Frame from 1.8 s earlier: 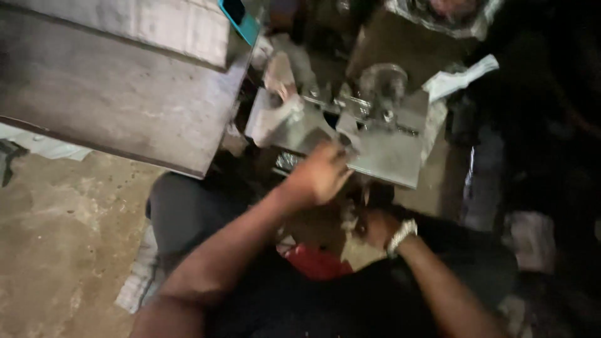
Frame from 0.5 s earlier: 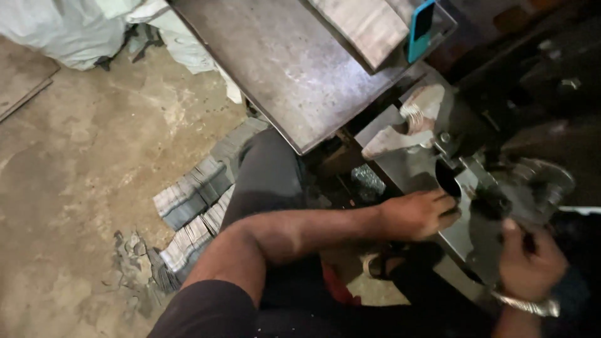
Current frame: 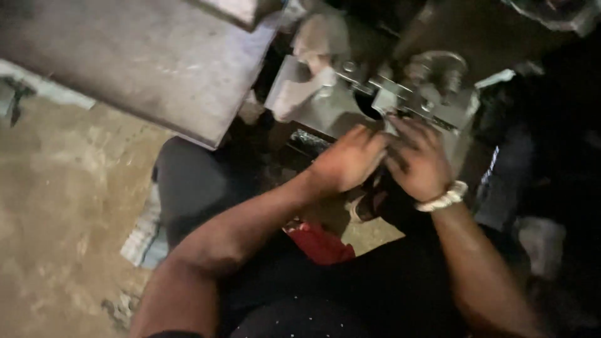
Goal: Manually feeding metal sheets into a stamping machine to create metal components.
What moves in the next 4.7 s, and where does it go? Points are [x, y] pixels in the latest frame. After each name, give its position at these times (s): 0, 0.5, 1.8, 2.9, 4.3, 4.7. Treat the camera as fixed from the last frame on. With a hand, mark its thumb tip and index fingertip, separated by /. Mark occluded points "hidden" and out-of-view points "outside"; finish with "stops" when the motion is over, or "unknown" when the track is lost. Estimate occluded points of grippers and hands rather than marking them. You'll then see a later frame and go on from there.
notched flat metal plate: [387, 120] [387, 137] [438, 134] [443, 114] hidden hidden
notched flat metal plate: [317, 68] [317, 65] [376, 117] [375, 148] [436, 131] [428, 120]
notched flat metal plate: hidden hidden [317, 64] [317, 64] [382, 111] [379, 113]
left hand: [380, 162]/[386, 142] [311, 100]/[307, 70] [363, 154]/[371, 137] [346, 116]/[343, 96] [359, 145]/[370, 129] [349, 149]/[365, 134]
right hand: [393, 159]/[387, 137] [391, 125]/[384, 135] [455, 123]/[458, 122] [380, 147]/[377, 149] [448, 122]/[448, 122] [439, 107]/[451, 103]

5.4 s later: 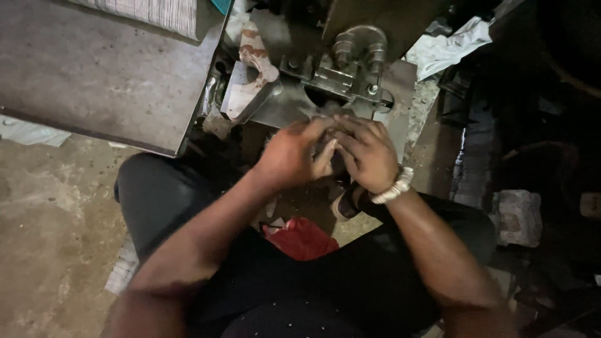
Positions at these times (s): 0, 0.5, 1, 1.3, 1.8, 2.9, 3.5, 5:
notched flat metal plate: [331, 130] [342, 126] [344, 123] [352, 137] [400, 119] [403, 111] [403, 111] hidden
notched flat metal plate: [262, 71] [273, 75] [312, 107] [334, 116] [347, 119] [337, 143] [338, 125] [390, 119]
notched flat metal plate: hidden hidden [274, 75] [274, 75] [274, 75] [274, 75] [269, 73] [351, 111]
left hand: [334, 146]/[333, 122] [263, 112]/[259, 85] [303, 135]/[311, 116] [320, 146]/[328, 124] [329, 154]/[340, 135] [339, 155]/[335, 131] [257, 110]/[253, 83] [332, 150]/[338, 134]
right hand: [342, 145]/[337, 128] [347, 109]/[342, 121] [349, 111]/[347, 122] [359, 129]/[360, 132] [410, 109]/[418, 106] [344, 160]/[340, 145] [342, 107]/[337, 117] [403, 104]/[413, 98]

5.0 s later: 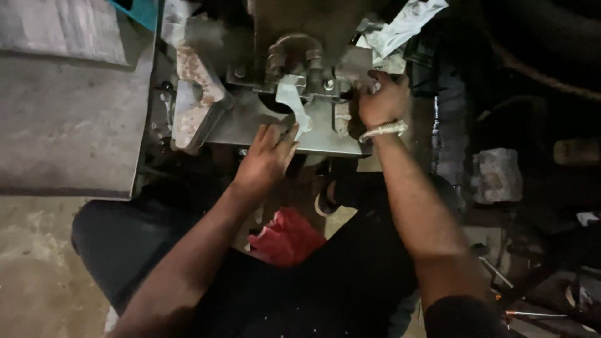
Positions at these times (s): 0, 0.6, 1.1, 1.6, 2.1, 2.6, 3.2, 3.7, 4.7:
notched flat metal plate: [351, 105] [373, 100] [373, 100] [373, 100] [373, 100] hidden hidden hidden hidden
notched flat metal plate: [298, 113] [278, 106] [300, 137] [277, 159] [351, 135] [372, 105] [374, 93] stops
notched flat metal plate: [207, 96] hidden hidden hidden [312, 118] [315, 118] [307, 116] [311, 128] [351, 130]
notched flat metal plate: hidden hidden hidden hidden [223, 93] [223, 93] [223, 93] [228, 90] [314, 117]
left hand: [296, 151]/[298, 133] [241, 148]/[240, 128] [211, 129]/[211, 112] [187, 154]/[183, 140] [302, 154]/[312, 134] [308, 151]/[314, 130] [307, 150]/[307, 128] [227, 125]/[211, 97] [305, 149]/[310, 128]
right hand: [363, 86]/[372, 77] [289, 133]/[277, 119] [288, 115]/[283, 126] [274, 152]/[268, 138] [365, 124]/[358, 122] [376, 79]/[382, 78] [318, 147]/[309, 124] [317, 113]/[310, 123] [364, 125]/[358, 119]

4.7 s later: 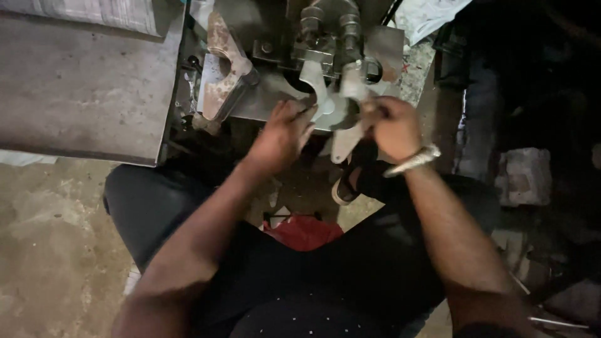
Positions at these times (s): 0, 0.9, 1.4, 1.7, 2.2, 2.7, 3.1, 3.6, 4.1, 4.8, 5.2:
notched flat metal plate: [358, 113] [381, 70] [381, 70] [381, 70] [381, 70] hidden hidden hidden hidden hidden hidden
notched flat metal plate: [321, 98] [323, 91] [315, 118] [313, 107] [310, 101] [376, 102] [380, 82] [374, 63] stops
notched flat metal plate: [235, 66] [235, 66] [235, 66] [229, 63] [235, 65] [315, 89] [319, 91] [314, 85] [312, 106] [314, 101] [340, 106]
notched flat metal plate: hidden hidden hidden hidden hidden [226, 59] [226, 59] [226, 59] [226, 59] [252, 65] [309, 88]
left hand: [311, 130]/[316, 109] [317, 126]/[320, 105] [262, 103]/[255, 87] [226, 103]/[219, 79] [237, 96]/[232, 70] [310, 124]/[312, 103] [311, 126]/[313, 101] [314, 123]/[314, 96] [237, 86]/[226, 61] [243, 95]/[244, 73] [302, 125]/[310, 104]
right hand: [372, 109]/[366, 103] [350, 114]/[341, 84] [319, 115]/[317, 114] [320, 84]/[315, 96] [313, 81]/[306, 94] [381, 91]/[382, 89] [395, 64]/[389, 61] [328, 116]/[318, 85] [312, 97]/[304, 104] [319, 84]/[311, 92] [353, 98]/[351, 95]

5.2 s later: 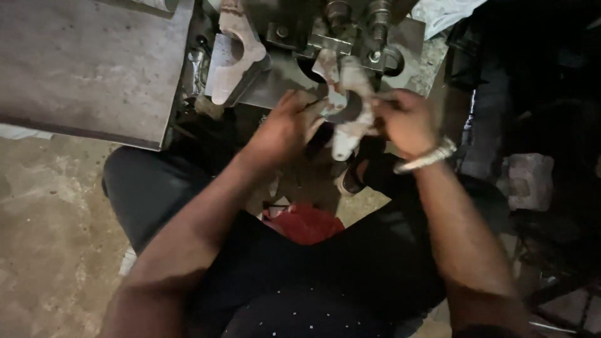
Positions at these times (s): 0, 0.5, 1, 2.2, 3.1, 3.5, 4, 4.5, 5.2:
notched flat metal plate: [361, 110] [404, 87] [412, 79] [412, 79] [412, 79] [412, 79] hidden hidden hidden
notched flat metal plate: [333, 89] [342, 92] [336, 85] [328, 119] [336, 112] [351, 122] [408, 91] [411, 71] [411, 71]
notched flat metal plate: [248, 51] [248, 51] [248, 51] [248, 51] [266, 56] [334, 101] [345, 98] [344, 97] [331, 104]
left hand: [321, 126]/[331, 105] [328, 132]/[338, 109] [331, 131]/[337, 108] [243, 94]/[241, 73] [260, 91]/[259, 67] [313, 136]/[323, 113] [330, 135]/[338, 111] [331, 130]/[338, 105] [247, 92]/[225, 57]
right hand: [374, 103]/[373, 100] [422, 71]/[422, 66] [351, 122]/[340, 88] [334, 111]/[322, 119] [346, 92]/[336, 99] [361, 110]/[355, 114] [422, 65]/[426, 61] [380, 105]/[381, 89] [339, 91]/[330, 101]

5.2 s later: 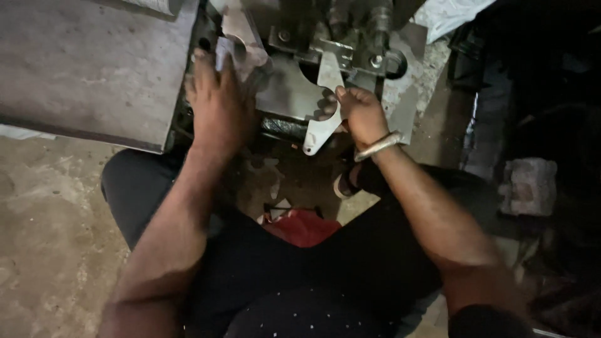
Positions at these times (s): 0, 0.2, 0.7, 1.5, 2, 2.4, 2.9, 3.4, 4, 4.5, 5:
notched flat metal plate: [333, 103] [337, 104] [338, 97] [417, 91] [421, 82] [421, 82] [421, 82] [421, 82] hidden hidden hidden
notched flat metal plate: [252, 51] [257, 57] [281, 64] [352, 94] [340, 89] [340, 129] [343, 109] [352, 100] [410, 86] [415, 71] [415, 71]
notched flat metal plate: hidden hidden hidden [260, 53] [260, 53] [260, 53] [266, 59] [324, 101] [347, 93] [346, 87] [325, 122]
left hand: [248, 90]/[226, 55] [246, 97]/[242, 68] [273, 102]/[277, 76] [339, 132]/[348, 107] [333, 128]/[335, 103] [283, 97]/[278, 64] [252, 97]/[254, 71] [321, 140]/[328, 122] [332, 132]/[337, 105] [331, 129]/[339, 102] [288, 111]/[281, 79]
right hand: [341, 90]/[332, 100] [343, 85]/[335, 94] [343, 85]/[337, 98] [440, 73]/[445, 68] [342, 127]/[334, 94] [344, 122]/[339, 131] [348, 85]/[342, 97] [355, 100]/[357, 109] [426, 66]/[433, 63] [364, 107]/[363, 88] [343, 134]/[339, 127]

